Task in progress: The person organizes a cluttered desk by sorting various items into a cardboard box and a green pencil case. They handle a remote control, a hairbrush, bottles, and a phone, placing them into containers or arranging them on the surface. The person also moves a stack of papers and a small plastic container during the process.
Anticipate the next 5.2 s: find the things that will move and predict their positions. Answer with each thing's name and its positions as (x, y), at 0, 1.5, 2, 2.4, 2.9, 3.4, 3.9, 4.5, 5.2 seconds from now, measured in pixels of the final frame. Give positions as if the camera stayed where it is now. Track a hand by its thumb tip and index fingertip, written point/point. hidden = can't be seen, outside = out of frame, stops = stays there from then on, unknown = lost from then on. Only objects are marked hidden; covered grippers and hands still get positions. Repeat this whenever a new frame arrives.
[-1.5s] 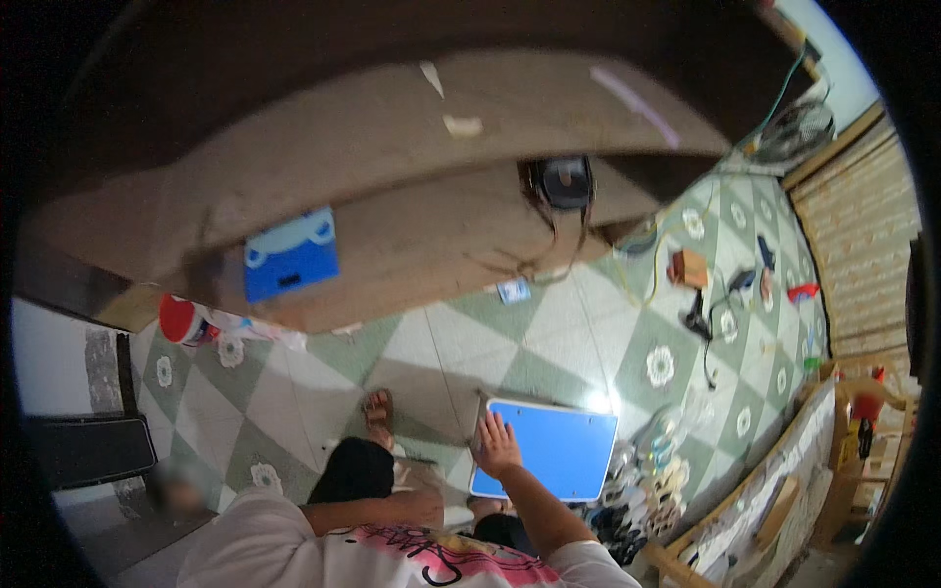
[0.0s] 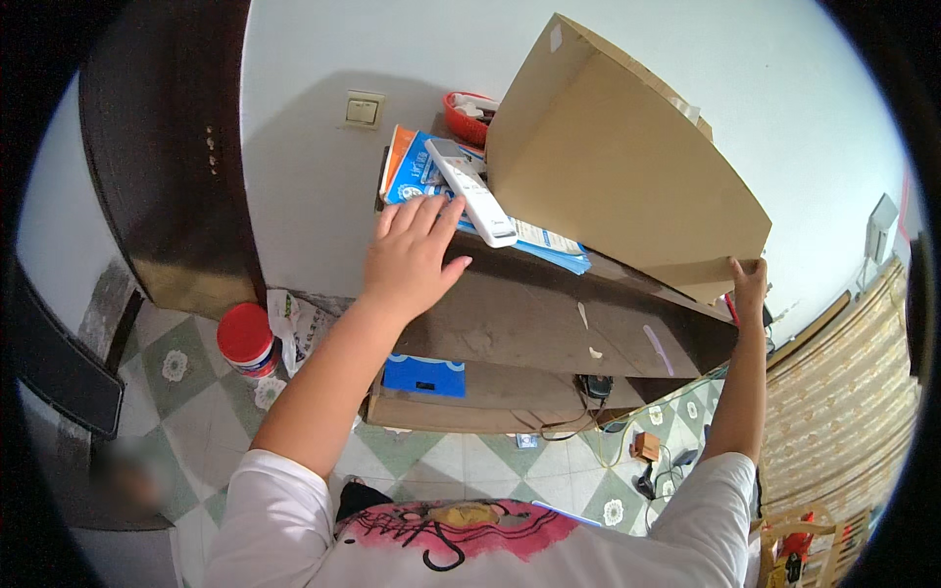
large cardboard box: (617, 169) (637, 184) (694, 204) (737, 287) (734, 436) (638, 441) (574, 383) (546, 358) (552, 356)
round printed hand fan: hidden hidden hidden hidden hidden (708, 506) (708, 506) (708, 506) (622, 392)
left hand: (463, 260)/(458, 199) (614, 234)/(620, 241) (653, 244)/(670, 254) (695, 352)/(707, 362) (681, 485)/(685, 492) (578, 494)/(589, 497) (518, 408)/(529, 407) (477, 356)/(472, 326) (512, 391)/(520, 378)
right hand: (730, 263)/(747, 258) (742, 247)/(745, 267) (809, 352)/(798, 341) (805, 488)/(799, 472) outside/(757, 583) (695, 566)/(693, 578) (606, 478)/(627, 490) (596, 441)/(618, 443) (628, 419)/(635, 390)

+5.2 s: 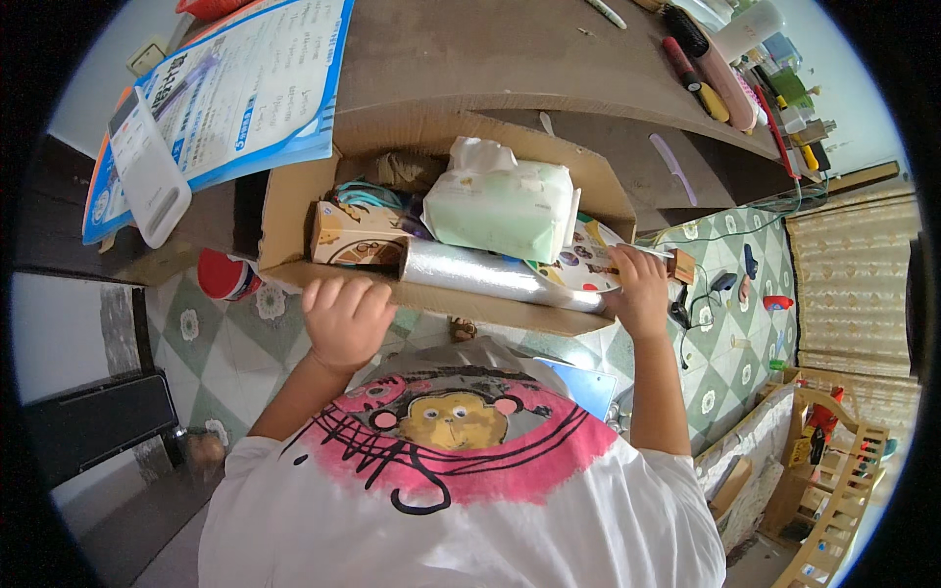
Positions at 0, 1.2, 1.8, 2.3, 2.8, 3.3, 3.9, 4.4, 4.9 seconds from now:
large cardboard box: (441, 235) (449, 234) (458, 223) (466, 216) (457, 225) (448, 235) (487, 207) (378, 240) (331, 241)
round printed hand fan: (588, 257) (634, 162) stops
pale green tissue pack: (500, 209) (498, 212) (490, 208) (655, 237) (607, 146) stops
left hand: (388, 303)/(384, 290) (382, 318)/(371, 292) (380, 305)/(374, 287) (382, 293)/(375, 273) (369, 296)/(364, 280) (374, 300)/(368, 282) (349, 187)/(305, 158) (345, 302)/(306, 270) (253, 284)/(245, 274)
right hand: (609, 289)/(615, 250) (554, 216)/(543, 222) (545, 218)/(547, 254) (721, 275)/(706, 256) (666, 192)/(651, 199) (537, 230)/(538, 211) (594, 234)/(606, 218) (444, 321)/(483, 272) (388, 334)/(402, 277)

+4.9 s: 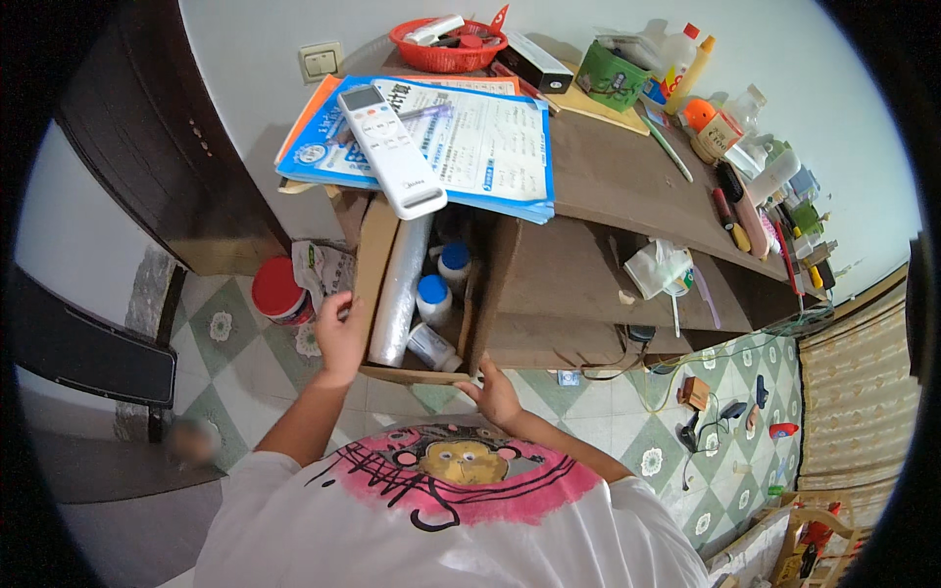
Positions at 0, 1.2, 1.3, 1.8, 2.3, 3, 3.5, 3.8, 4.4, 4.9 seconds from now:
white remote control: (391, 150) (614, 148) (626, 158) (655, 171) (666, 186) stops
stack of blue workbooks: (426, 144) (426, 144) (426, 144) (426, 144) (426, 144) (402, 138) (432, 62) (446, 47) (439, 97) (475, 127)
purple pen: (415, 116) (415, 116) (398, 120) (537, 122) (607, 186) stops
left hand: (360, 301)/(354, 291) (308, 129)/(300, 111) (354, 132)/(346, 115) (516, 137)/(507, 131) (535, 114)/(520, 102) (314, 135)/(317, 151) (278, 86)/(262, 75) (318, 87)/(300, 69) (342, 127)/(325, 97) (321, 141)/(320, 119)
right hand: (458, 387)/(481, 343) (653, 196)/(637, 151) (664, 205)/(646, 164) (671, 216)/(670, 178) (666, 244)/(677, 203) (485, 171)/(515, 144) (535, 76)/(533, 63) (558, 89)/(548, 71) (538, 136)/(539, 108) (593, 210)/(583, 159)

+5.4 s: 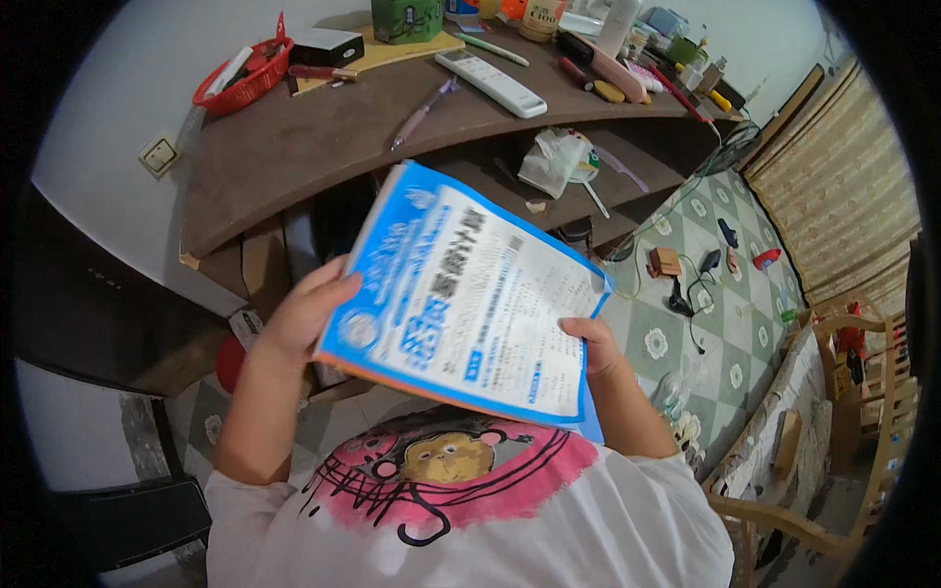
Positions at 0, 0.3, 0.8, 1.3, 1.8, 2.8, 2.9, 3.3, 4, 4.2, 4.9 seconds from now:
pale green tissue pack: (553, 160) (553, 160) (553, 160) (553, 160) (551, 167) (596, 161) stops
stack of blue workbooks: (468, 298) (540, 307) (441, 219) (438, 195) (461, 196) stops
purple pen: (423, 113) (423, 113) (423, 113) (423, 113) (423, 113) (419, 119) (413, 124) (459, 101) (574, 122) (612, 116) (600, 116)
red lip gloss tube with gold cap: (324, 72) (324, 72) (324, 72) (324, 72) (324, 72) (324, 72) (324, 72) (324, 72) (338, 87) (425, 31) (579, 83)
left hand: (354, 274)/(382, 259) (407, 291)/(442, 295) (407, 320)/(427, 312) (411, 317)/(422, 308) (464, 281)/(473, 279) (400, 149)/(388, 135) (393, 150)/(382, 142) (389, 164)/(378, 152) (333, 87)/(338, 85) (436, 52)/(433, 41) outside
right hand: (564, 325)/(535, 300) (589, 347)/(568, 334) (461, 253)/(454, 256) (440, 216)/(443, 233) (552, 192)/(541, 160) (558, 162)/(555, 134) (541, 152)/(534, 118) (524, 139)/(508, 114) (590, 119)/(585, 110) (611, 111)/(604, 102) (575, 95)/(581, 87)

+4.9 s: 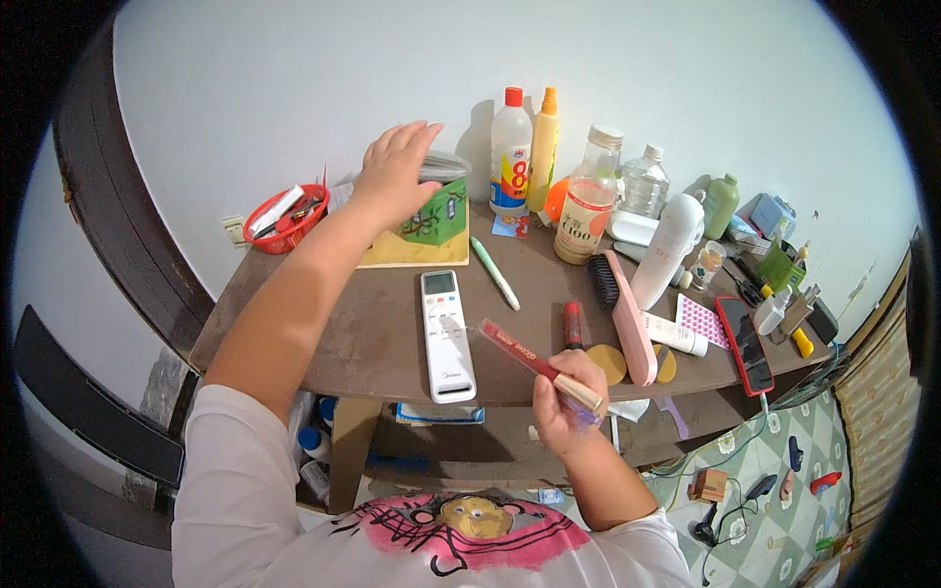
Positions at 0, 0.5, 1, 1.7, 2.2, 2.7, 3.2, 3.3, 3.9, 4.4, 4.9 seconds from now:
purple pen: (566, 403) (558, 386) (596, 394) (502, 233) (507, 225) (338, 204) (338, 300) (338, 304) (303, 391) (326, 406) (365, 367)
red lip gloss tube with gold cap: (538, 363) (554, 365) (582, 386) hidden hidden (321, 289) (337, 333) (342, 336) (284, 353) (310, 375) (329, 387)
clear plastic packet: (438, 165) (406, 196) (384, 269) stops
green hexagonal tin: (434, 215) (434, 215) (437, 201) (351, 352) (345, 366) (343, 362) (343, 353) (352, 349) (355, 377) (356, 376) (361, 360)
mint green pen: (496, 273) (496, 273) (496, 273) (496, 273) (540, 271) (300, 260) (306, 308) (314, 338) (277, 372) (294, 394) (330, 342)
dark blue marker: hidden hidden hidden (330, 370) (330, 370) (330, 370) (330, 370) (330, 370) (317, 363) (331, 384) (367, 314)
left hand: (441, 177)/(445, 139) (390, 169)/(393, 160) (438, 212)/(434, 192) (328, 413)/(316, 397) (311, 434)/(307, 423) (317, 427)/(309, 412) (319, 419)/(308, 398) (322, 416)/(308, 395) (373, 432)/(298, 347) (387, 429)/(305, 360) (375, 419)/(283, 346)
right hand: (532, 376)/(545, 367) (554, 385)/(569, 364) (611, 363)/(593, 361) (491, 257)/(515, 242) (496, 249)/(517, 245) (275, 213)/(293, 240) (275, 291)/(286, 274) (274, 294)/(286, 272) (301, 393)/(264, 340) (318, 405)/(282, 369) (289, 401)/(276, 368)

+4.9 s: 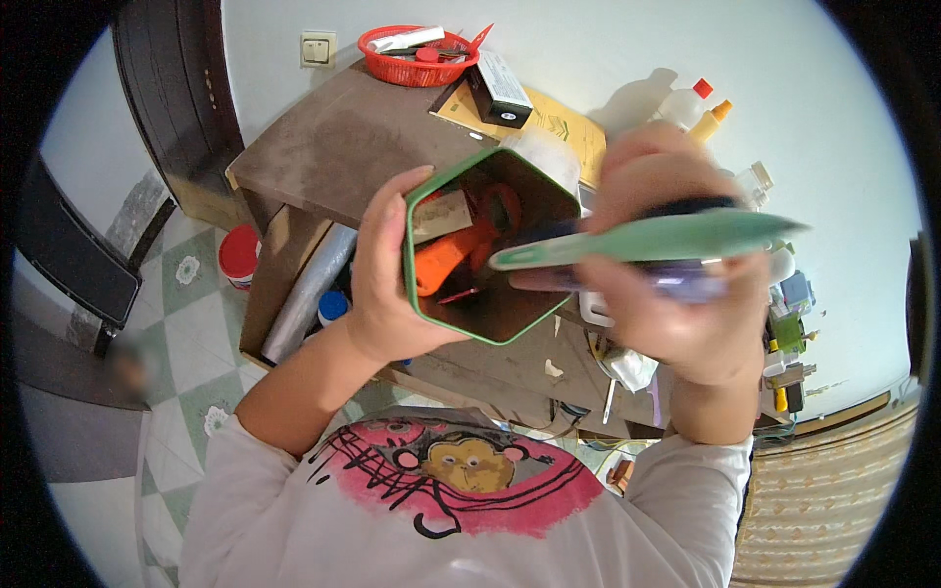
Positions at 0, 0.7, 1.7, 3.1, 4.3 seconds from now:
purple pen: (647, 279) (582, 359) (556, 372) stops
red lip gloss tube with gold cap: (566, 279) hidden (575, 346) stops
green hexagonal tin: (493, 243) (508, 249) (512, 239) (512, 216) (516, 183)
mint green pen: (647, 240) (562, 360) (534, 376) stops
dark blue marker: (632, 218) (550, 318) (557, 355) stops
left hand: (486, 316)/(435, 192) (488, 290)/(438, 185) (518, 304)/(506, 197) (512, 280)/(498, 179) (518, 249)/(462, 123)
right hand: (569, 290)/(583, 239) (548, 369)/(580, 307) (527, 281)/(515, 269) (511, 248)/(514, 243) (623, 250)/(618, 210)

